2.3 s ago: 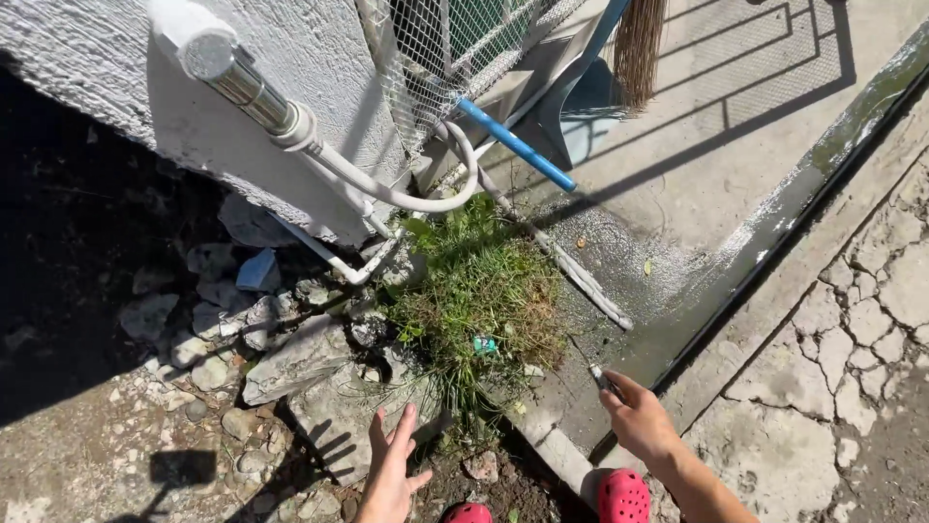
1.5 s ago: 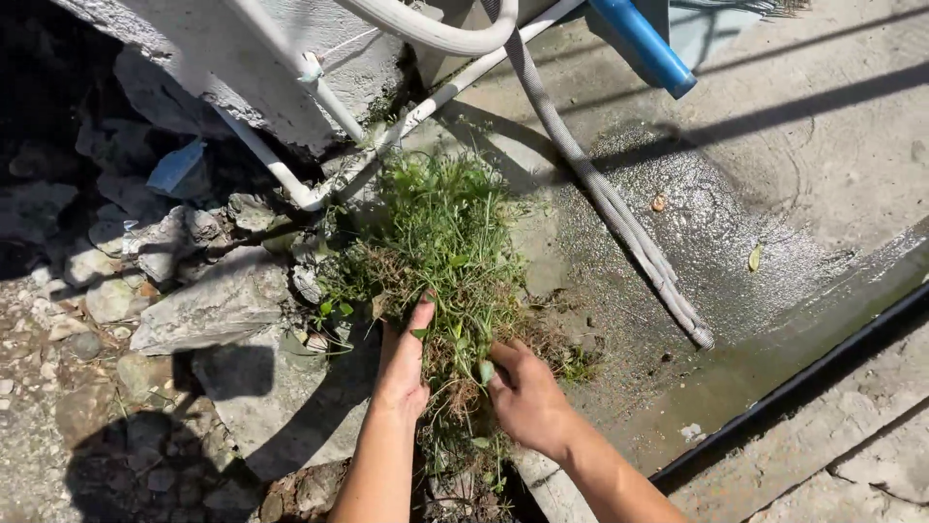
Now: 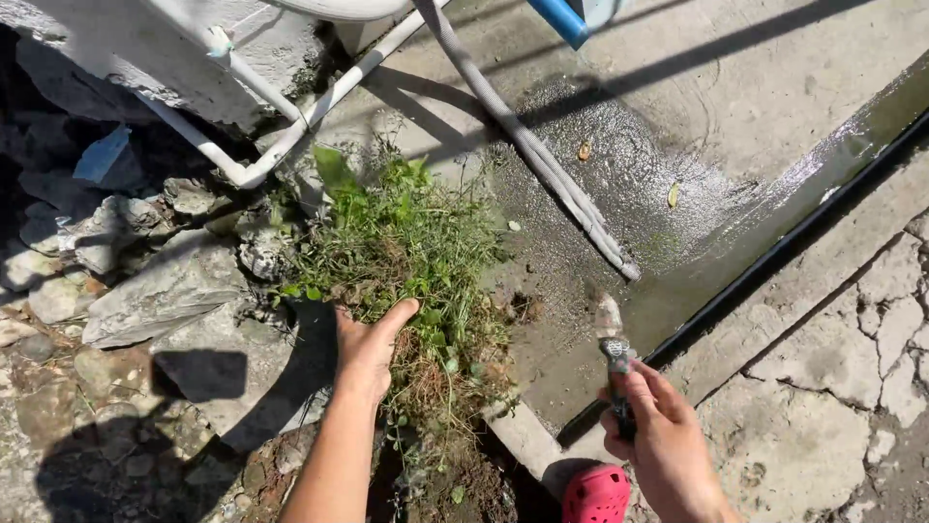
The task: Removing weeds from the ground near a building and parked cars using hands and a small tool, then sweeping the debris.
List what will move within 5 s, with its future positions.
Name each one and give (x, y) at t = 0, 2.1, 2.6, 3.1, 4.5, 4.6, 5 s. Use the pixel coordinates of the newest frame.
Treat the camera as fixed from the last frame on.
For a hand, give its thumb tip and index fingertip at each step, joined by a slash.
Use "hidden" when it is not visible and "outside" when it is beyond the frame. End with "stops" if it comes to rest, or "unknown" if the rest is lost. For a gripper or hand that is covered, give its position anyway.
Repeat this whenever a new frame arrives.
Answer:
clump of green weeds: (409, 276) outside outside hidden hidden hidden hidden
left hand: (415, 304)/(337, 299) outside unknown

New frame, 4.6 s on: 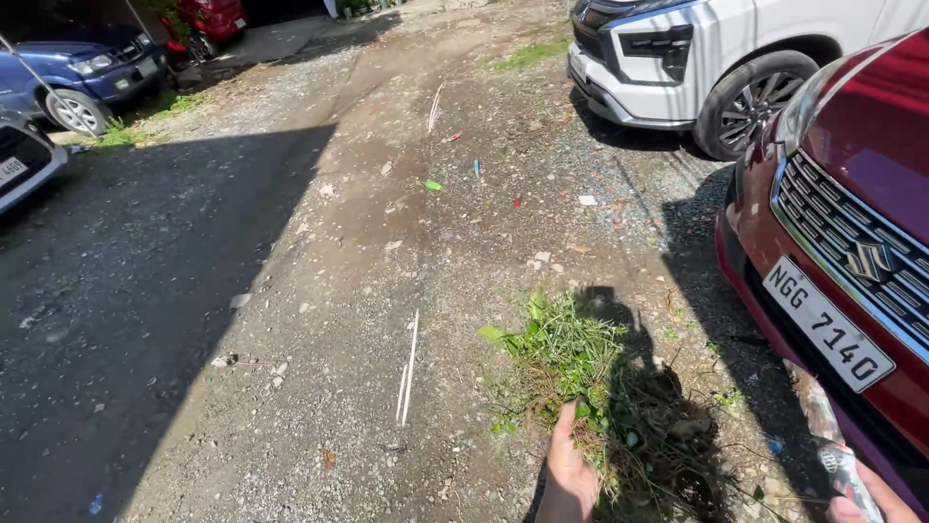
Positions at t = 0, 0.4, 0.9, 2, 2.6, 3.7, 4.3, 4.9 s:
clump of green weeds: (588, 392) (575, 367) (776, 474) outside stops
small rusty knife: (833, 453) outside outside outside outside outside outside outside
left hand: (574, 402)/(577, 404) (571, 373)/(585, 372) (767, 463)/(761, 474) outside outside outside outside outside
right hand: (835, 486)/(828, 447) outside outside outside outside outside outside outside

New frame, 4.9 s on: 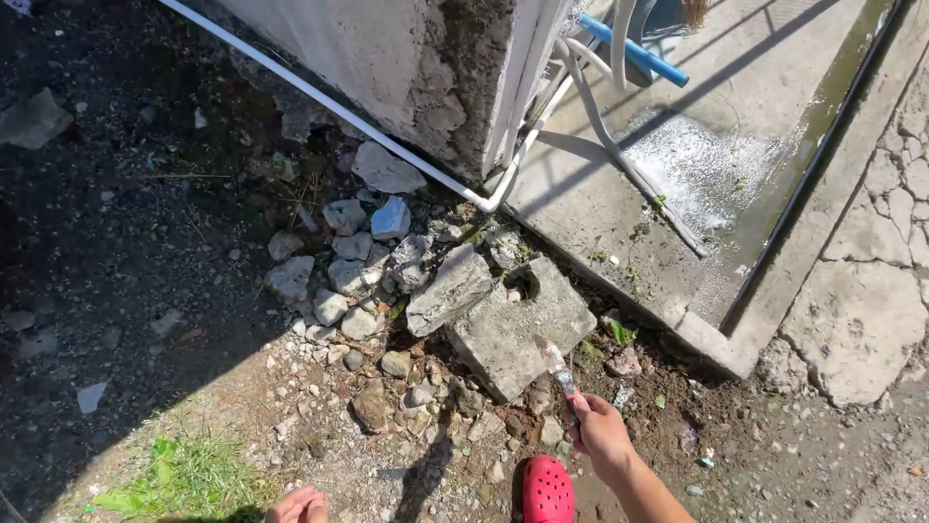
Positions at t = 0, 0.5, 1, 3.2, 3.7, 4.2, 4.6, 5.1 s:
small rusty knife: (562, 376) (564, 341) (560, 348) hidden hidden (704, 380) (682, 324) (524, 279)
small green weed scraps: (660, 200) (660, 200) (660, 200) (669, 229) (682, 246) (670, 291) (616, 321) hidden
left hand: (319, 486)/(312, 479) (448, 389)/(439, 380) (477, 382)/(470, 371) (641, 237)/(649, 234) (642, 259)/(661, 251) (640, 291)/(649, 289) (595, 320)/(604, 316) outside
right hand: (575, 395)/(565, 400) (576, 353)/(574, 360) (591, 379)/(572, 352) unknown

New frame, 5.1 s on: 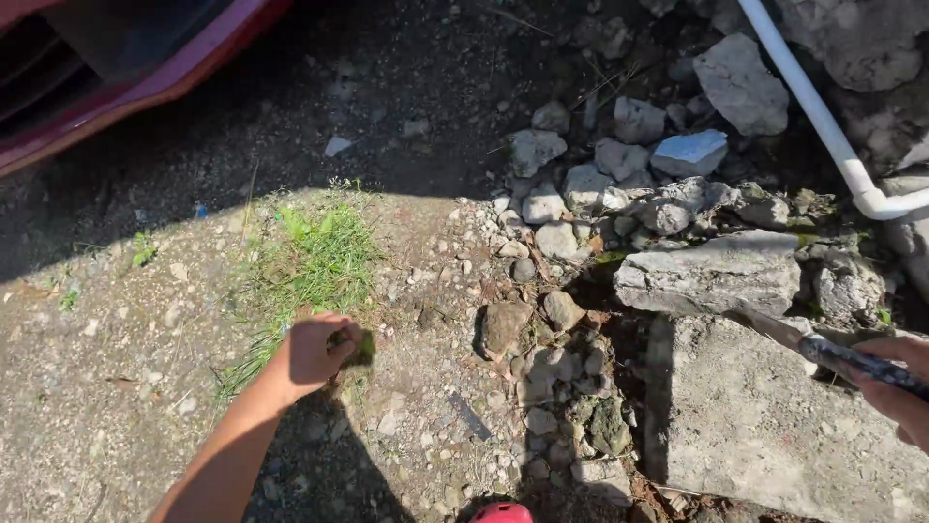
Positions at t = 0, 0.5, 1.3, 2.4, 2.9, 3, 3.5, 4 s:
small rusty knife: (820, 349) (872, 347) outside outside stops
left hand: (358, 345)/(360, 341) (396, 284)/(403, 249) (716, 285)/(750, 247) unknown
right hand: (881, 396)/(879, 369) (906, 381)/(915, 368) outside unknown

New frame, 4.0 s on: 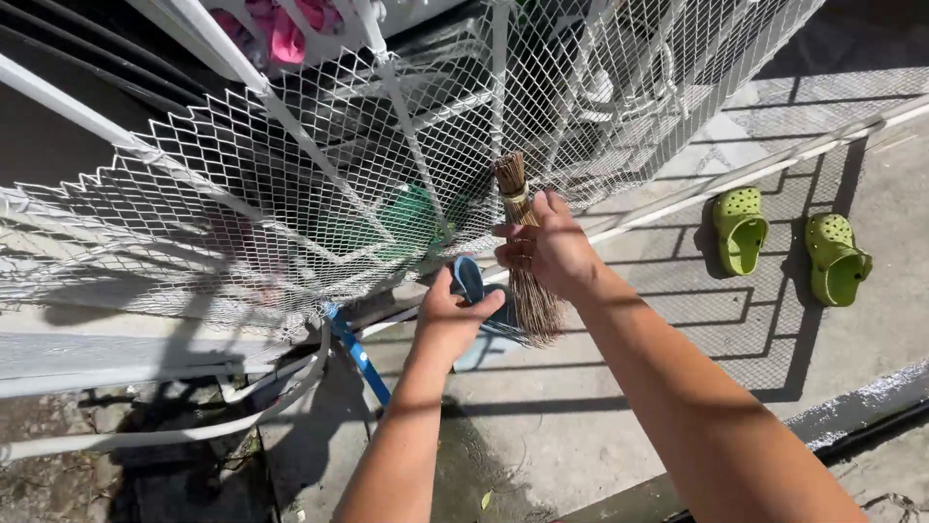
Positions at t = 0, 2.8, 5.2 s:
blue plastic dustpan: (482, 317) outside outside
brown stick broom: (525, 261) outside hidden
left hand: (498, 300)/(460, 262) outside outside
right hand: (542, 199)/(539, 194) outside unknown

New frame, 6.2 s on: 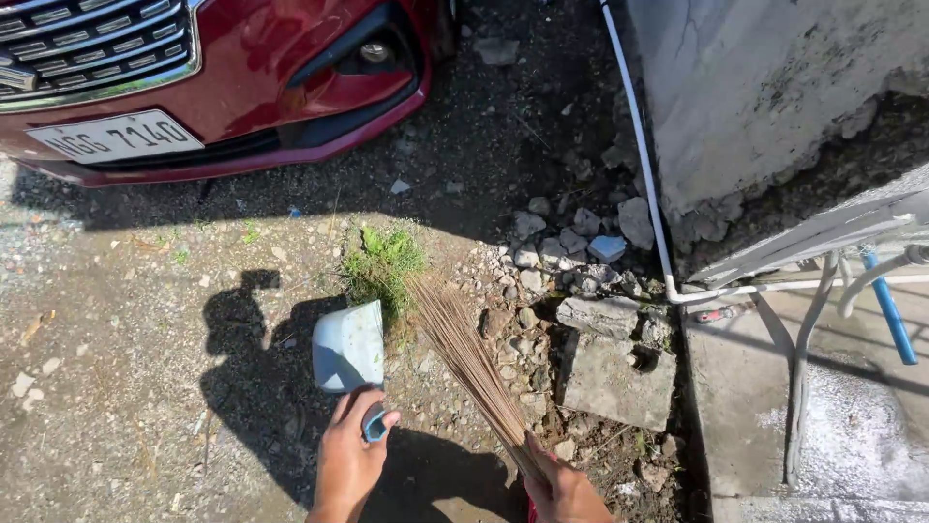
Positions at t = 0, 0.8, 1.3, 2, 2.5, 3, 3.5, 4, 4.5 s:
blue plastic dustpan: (351, 352) (329, 266) (328, 223) (505, 267) outside outside outside outside outside
brown stick broom: (479, 375) (421, 322) (504, 406) outside outside outside outside outside outside
left hand: (391, 422)/(377, 402) (343, 318)/(338, 301) (342, 280)/(338, 265) (475, 274)/(478, 252) outside outside outside outside outside
right hand: (520, 486)/(519, 444) (440, 404)/(440, 380) unknown

